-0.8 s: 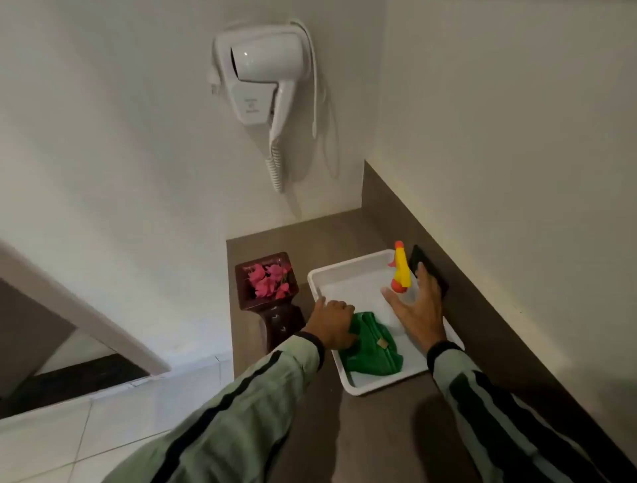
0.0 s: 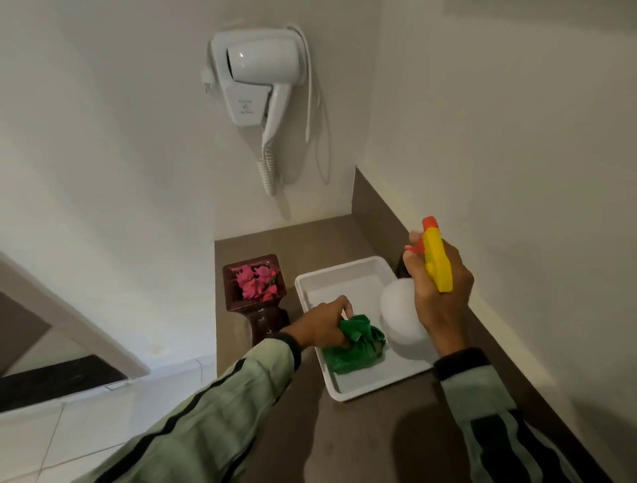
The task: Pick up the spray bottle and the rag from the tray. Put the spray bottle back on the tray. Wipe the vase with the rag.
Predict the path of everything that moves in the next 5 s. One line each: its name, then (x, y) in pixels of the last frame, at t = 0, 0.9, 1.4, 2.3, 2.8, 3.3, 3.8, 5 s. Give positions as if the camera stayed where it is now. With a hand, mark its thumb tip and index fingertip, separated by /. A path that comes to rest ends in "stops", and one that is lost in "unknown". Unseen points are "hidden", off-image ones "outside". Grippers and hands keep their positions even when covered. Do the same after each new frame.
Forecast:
white spray bottle with yellow nozzle: (414, 294) (353, 420) (379, 307) stops
green rag: (356, 346) (209, 416) (239, 419) (295, 395) (292, 342) (267, 344) (223, 370) (264, 317)
left hand: (348, 347)/(348, 320) (202, 405)/(197, 397) (225, 395)/(227, 398) (256, 341)/(258, 309) (249, 306)/(230, 250) (252, 304)/(239, 259) (251, 301)/(236, 253) (248, 296)/(237, 253)
right hand: (412, 250)/(418, 228) (332, 343)/(338, 368) (373, 291)/(384, 290) (288, 393)/(291, 369) (281, 364)/(312, 338) (257, 355)/(278, 338) (235, 386)/(227, 352) (256, 329)/(286, 303)

